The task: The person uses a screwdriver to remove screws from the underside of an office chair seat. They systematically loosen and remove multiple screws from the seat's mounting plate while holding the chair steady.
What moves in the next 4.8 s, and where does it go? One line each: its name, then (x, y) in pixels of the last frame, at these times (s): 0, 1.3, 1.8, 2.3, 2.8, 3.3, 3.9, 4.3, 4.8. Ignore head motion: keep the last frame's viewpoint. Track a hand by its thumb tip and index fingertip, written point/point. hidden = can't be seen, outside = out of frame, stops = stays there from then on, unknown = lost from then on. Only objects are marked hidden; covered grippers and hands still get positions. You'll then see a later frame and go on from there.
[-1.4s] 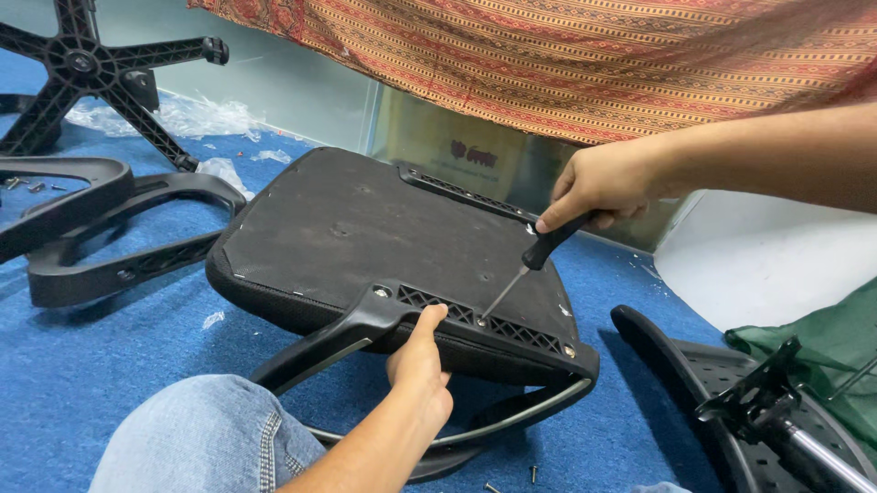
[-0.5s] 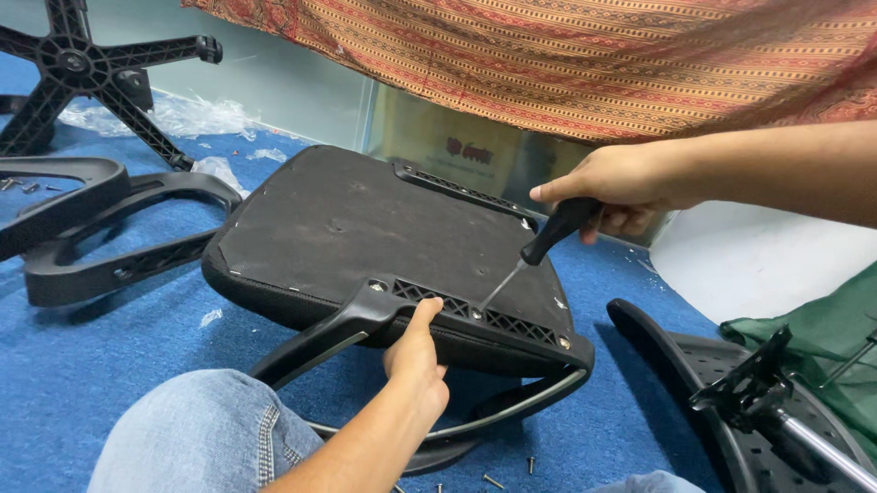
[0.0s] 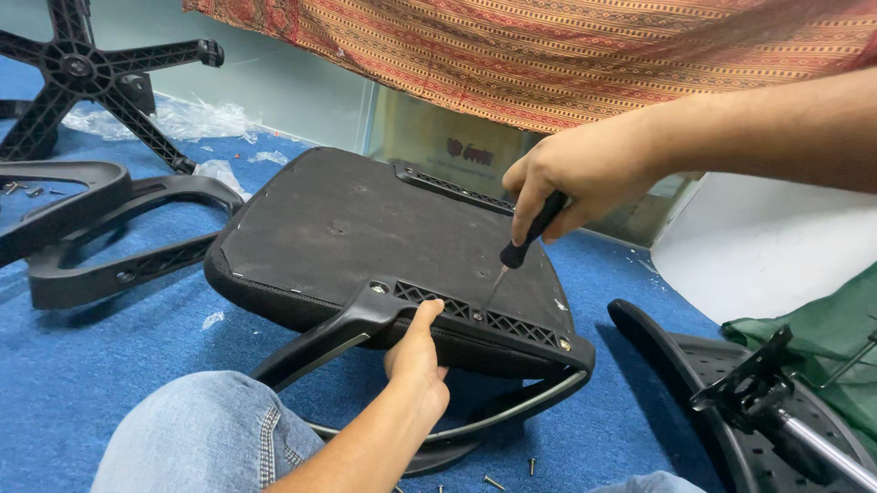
black-handled screwdriver: (515, 253) (526, 247) (526, 246) (530, 251) (522, 248) (532, 249) (537, 242) (531, 247) (528, 249)
right hand: (554, 249)/(519, 244) (527, 195)/(556, 207) (551, 237)/(532, 223) (538, 206)/(535, 198) (549, 241)/(525, 224) (538, 211)/(556, 206) (543, 213)/(572, 219) (541, 232)/(555, 225) (541, 235)/(527, 215)

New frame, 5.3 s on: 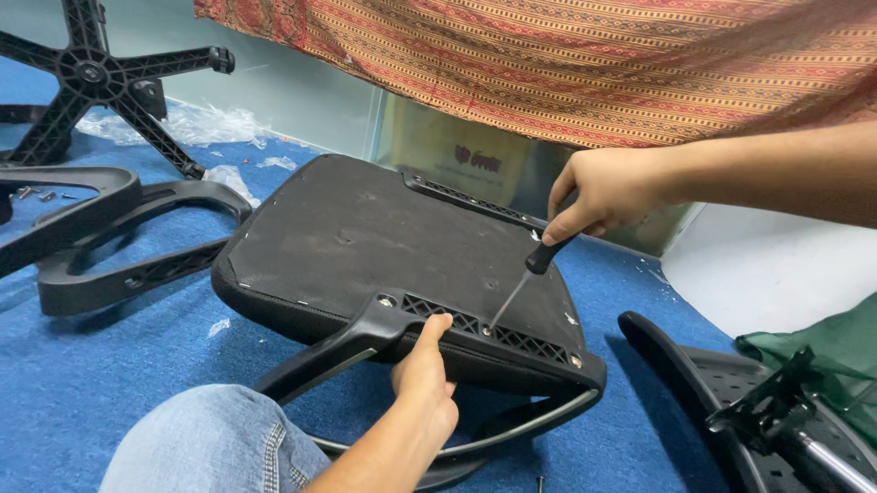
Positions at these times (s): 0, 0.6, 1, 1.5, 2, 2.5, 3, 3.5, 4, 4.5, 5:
right hand: (551, 246)/(566, 241) (537, 237)/(512, 204) (546, 240)/(557, 237) (554, 227)/(539, 203) (545, 244)/(534, 232) (532, 215)/(533, 185) (554, 259)/(536, 237) (546, 227)/(541, 194) (571, 267)/(538, 252) (550, 229)/(557, 209) (576, 268)/(542, 256)

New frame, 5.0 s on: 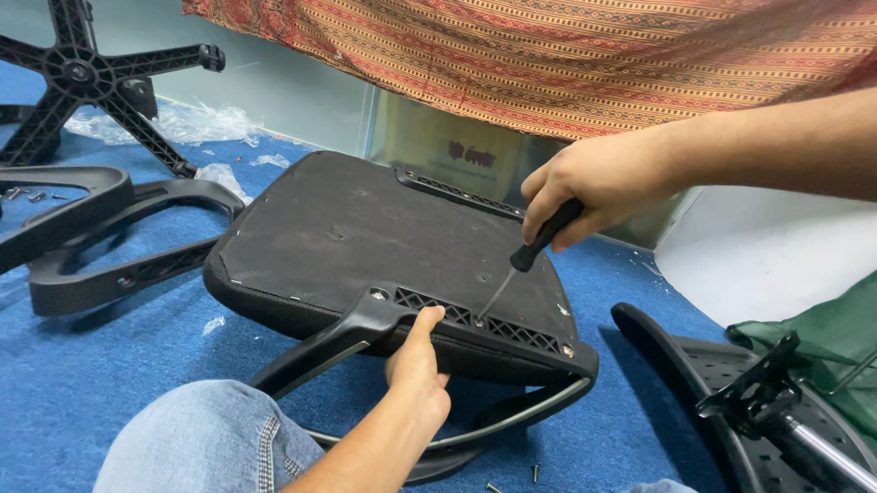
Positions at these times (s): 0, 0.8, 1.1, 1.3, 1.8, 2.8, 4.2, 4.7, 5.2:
black-handled screwdriver: (525, 256) (522, 256) (520, 258) (530, 259) (524, 257) (520, 247) (526, 254) (508, 251) (528, 257)
right hand: (566, 254)/(533, 243) (539, 244)/(529, 227) (524, 230)/(506, 206) (530, 213)/(546, 230) (562, 253)/(521, 238) (552, 238)/(518, 227) (533, 229)/(545, 220) (515, 240)/(523, 224) (549, 238)/(540, 236)

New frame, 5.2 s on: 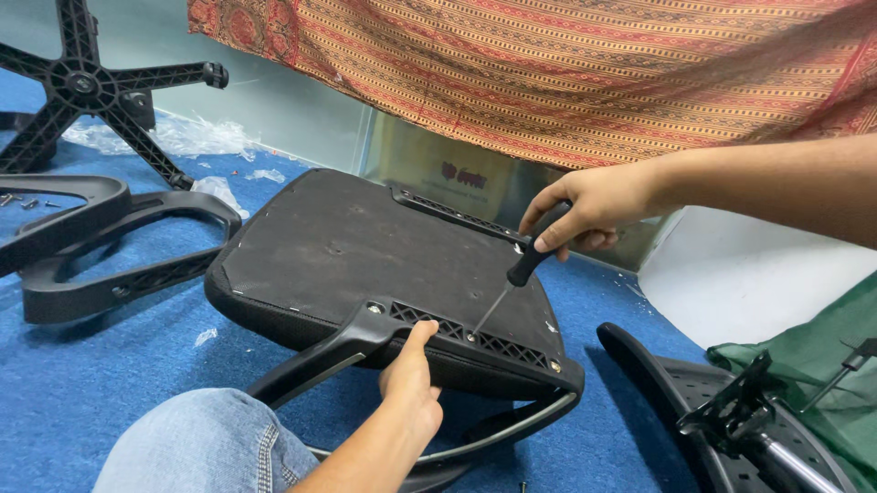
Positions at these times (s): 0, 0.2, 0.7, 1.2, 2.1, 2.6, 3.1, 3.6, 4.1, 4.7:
black-handled screwdriver: (521, 271) (525, 270) (519, 265) (525, 275) (520, 272) (517, 262) (516, 263) (528, 264) (525, 259) (452, 242)
right hand: (541, 254)/(533, 252) (540, 249)/(561, 255) (540, 261)/(523, 240) (539, 246)/(530, 231) (516, 248)/(500, 226) (530, 245)/(527, 235) (519, 226)/(518, 193) (548, 251)/(552, 235) (553, 244)/(528, 213) (492, 235)/(476, 206)

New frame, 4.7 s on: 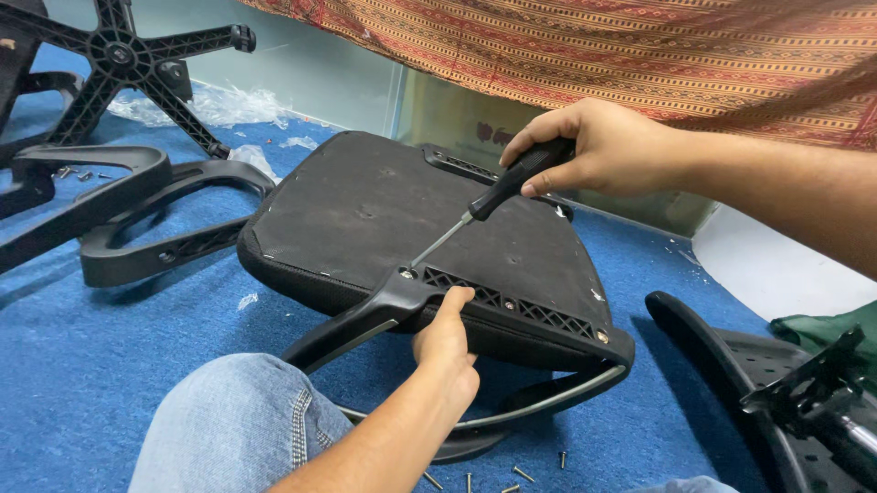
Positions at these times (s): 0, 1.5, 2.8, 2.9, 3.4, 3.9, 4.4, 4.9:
black-handled screwdriver: (484, 207) (430, 183) (460, 183) (461, 186) (460, 188) (451, 190) (457, 192) (437, 187)
right hand: (528, 197)/(509, 167) (429, 122)/(443, 74) (459, 118)/(492, 81) (457, 124)/(493, 89) (472, 127)/(492, 83) (470, 142)/(474, 88) (477, 134)/(485, 99) (455, 126)/(449, 74)

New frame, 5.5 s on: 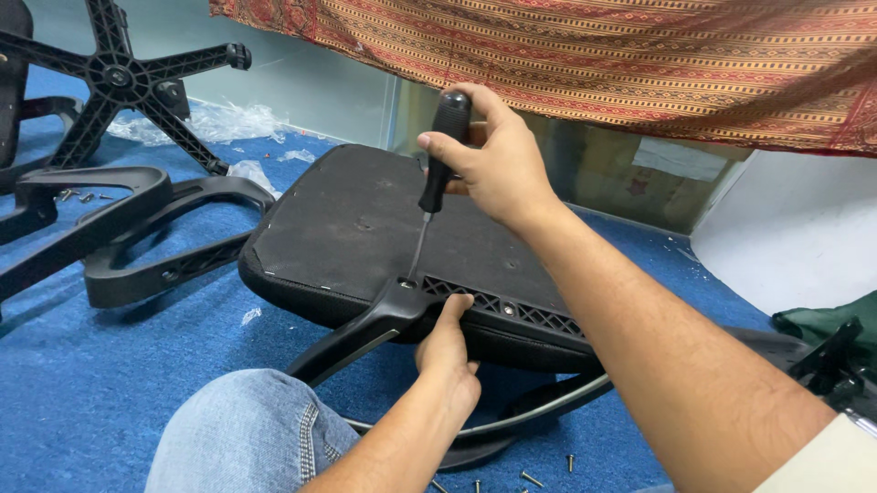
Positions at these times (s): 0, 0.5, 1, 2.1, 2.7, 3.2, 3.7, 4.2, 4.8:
black-handled screwdriver: (433, 194) (437, 194) (443, 198) (425, 194) (434, 198) (414, 198) (427, 197) (412, 201) (421, 201)
right hand: (422, 142)/(441, 98) (431, 135)/(446, 117) (458, 143)/(454, 109) (448, 183)/(426, 165) (437, 173)/(465, 163) (441, 180)/(410, 167) (401, 143)/(450, 133) (436, 186)/(396, 161) (435, 189)/(423, 169)

